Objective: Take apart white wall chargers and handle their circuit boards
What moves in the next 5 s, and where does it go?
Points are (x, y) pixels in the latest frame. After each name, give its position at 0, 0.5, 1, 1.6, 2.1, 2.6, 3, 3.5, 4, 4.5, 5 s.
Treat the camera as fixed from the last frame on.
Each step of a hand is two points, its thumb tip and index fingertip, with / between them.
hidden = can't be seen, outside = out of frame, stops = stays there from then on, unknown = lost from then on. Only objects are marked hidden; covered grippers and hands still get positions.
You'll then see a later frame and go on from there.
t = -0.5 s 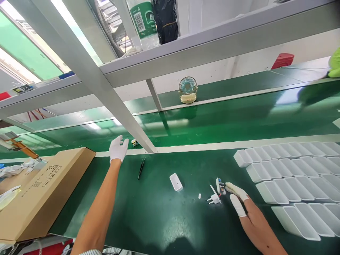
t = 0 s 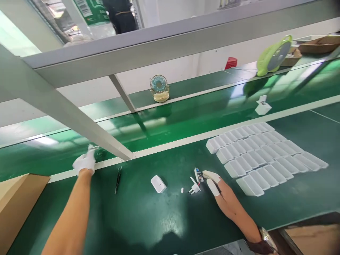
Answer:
circuit board with white plug: (198, 176) (200, 176) (203, 176) (203, 176) (201, 181) (202, 189) (200, 191) (198, 190) (196, 190) (202, 193) (199, 194)
circuit board with white plug: (116, 164) (127, 166) (189, 159) stops
right hand: (210, 182)/(205, 173) (209, 184)/(204, 173) (211, 189)/(207, 176) (192, 203)/(185, 201) (224, 191)/(219, 186) (217, 200)/(215, 196) (208, 208)/(209, 186) (207, 204)/(202, 195) (206, 203)/(200, 193) (213, 198)/(209, 183) (206, 204)/(204, 181)

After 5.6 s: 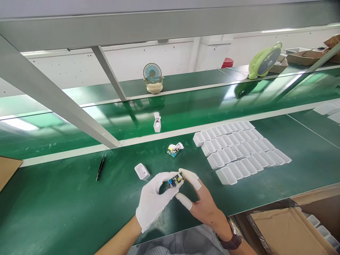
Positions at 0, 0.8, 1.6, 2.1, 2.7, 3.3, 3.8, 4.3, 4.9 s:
white charger casing: (142, 171) (142, 171) (161, 176) (160, 180) (160, 179) (160, 179) (158, 175) (157, 173) (156, 173)
circuit board with white plug: (176, 181) (178, 181) (178, 178) (172, 180) (174, 178) (174, 177) (175, 175) (177, 173) (179, 175)
left hand: (178, 186)/(177, 175) (173, 198)/(172, 179) (158, 183)/(161, 161) (157, 186)/(162, 165) (159, 186)/(161, 165) (158, 188)/(160, 166) (157, 182)/(159, 163) (157, 181)/(159, 163) (112, 165)/(106, 156)
right hand: (181, 194)/(182, 172) (179, 194)/(181, 171) (186, 188)/(183, 167) (181, 192)/(176, 170) (182, 187)/(181, 166) (181, 185)/(181, 166) (183, 183)/(182, 165) (184, 180)/(183, 163) (186, 176)/(184, 162)

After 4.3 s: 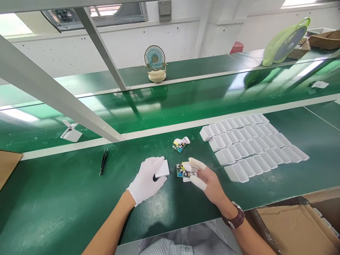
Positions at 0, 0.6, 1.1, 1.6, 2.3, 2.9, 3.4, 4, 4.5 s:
circuit board with white plug: (184, 170) (186, 171) (185, 172) (189, 175) (190, 176) (192, 183) (170, 188) (170, 195) (172, 200)
black tweezers: (104, 161) (104, 161) (103, 159) (100, 159) (215, 173) (206, 178) (195, 182) (182, 199) (183, 205)
left hand: (162, 176)/(164, 159) (115, 161)/(107, 151) (102, 168)/(95, 169) (99, 176)/(96, 181) (184, 199)/(183, 187) (191, 205)/(181, 169) (179, 191)/(174, 178) (176, 189)/(173, 185) (175, 194)/(175, 194)
right hand: (192, 178)/(190, 159) (195, 173)/(191, 158) (192, 175)/(190, 159) (195, 183)/(194, 164) (208, 176)/(203, 166) (195, 196)/(190, 172) (198, 188)/(190, 174) (189, 210)/(175, 198) (185, 210)/(170, 201)

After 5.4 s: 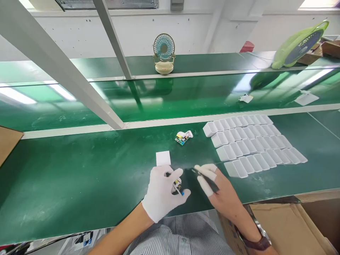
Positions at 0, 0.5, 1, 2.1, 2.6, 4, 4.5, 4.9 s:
white charger casing: (163, 159) (163, 159) (165, 158) (159, 172) (157, 173) (159, 176) (157, 174) (174, 169)
circuit board with white plug: (177, 186) (178, 182) (186, 170) (177, 173) (169, 175) (167, 175) (164, 176) hidden
black tweezers: (206, 180) (206, 161) stops
left hand: (184, 188)/(182, 175) (178, 190)/(178, 171) (168, 172)/(167, 149) (156, 161)/(166, 166) (159, 162)/(166, 167) (161, 164)/(168, 166) (159, 161)/(167, 166) (176, 179)/(170, 160)
right hand: (201, 178)/(194, 166) (187, 194)/(185, 167) (192, 180)/(191, 162) (186, 185)/(183, 164) (178, 187)/(178, 160) (170, 187)/(171, 164) (168, 186)/(165, 171) (176, 177)/(170, 169)

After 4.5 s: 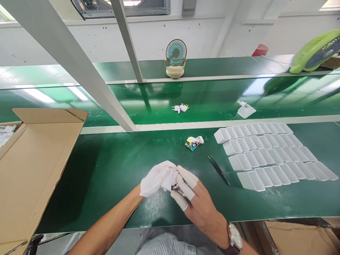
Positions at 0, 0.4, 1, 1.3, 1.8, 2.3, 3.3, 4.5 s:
white charger casing: (169, 180) (185, 176) (182, 182) (179, 179) (195, 179) (200, 182) (192, 182) (192, 181)
circuit board with white plug: (176, 183) hidden hidden hidden (201, 185) (201, 186) (186, 181) (185, 178)
circuit board with white plug: (182, 108) (182, 108) (182, 108) (182, 108) (150, 109) (163, 114) (179, 144) (179, 144)
left hand: (171, 166)/(178, 172) (187, 186)/(182, 166) (182, 190)/(179, 168) (183, 188)/(177, 168) (156, 121)/(154, 114) (159, 114)/(157, 117) (178, 202)/(187, 171) (183, 183)/(189, 174)
right hand: (179, 193)/(178, 177) (188, 184)/(182, 175) (185, 186)/(180, 174) (190, 183)/(182, 167) (200, 184)/(198, 174) (219, 185)/(201, 171) (200, 192)/(190, 185) (193, 188)/(188, 176)

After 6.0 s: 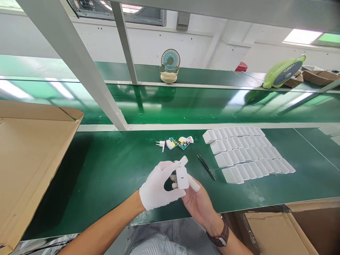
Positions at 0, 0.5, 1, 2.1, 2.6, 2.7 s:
white charger casing: (182, 178) (178, 178) (176, 180) (141, 157) (145, 162) (144, 161)
circuit board with white plug: (182, 166) (179, 164) (175, 165) (139, 149) (147, 152) (145, 151)
black tweezers: (206, 166) (206, 166) (206, 166) (189, 165) (161, 168) (162, 166)
left hand: (177, 188)/(180, 166) (175, 181)/(177, 167) (176, 173)/(176, 165) (132, 146)/(148, 149) (152, 155)/(154, 156) (147, 151)/(153, 154)
right hand: (188, 176)/(178, 171) (184, 177)/(176, 172) (180, 181)/(179, 166) (188, 171)/(186, 160) (156, 172)/(149, 163) (158, 170)/(153, 160)

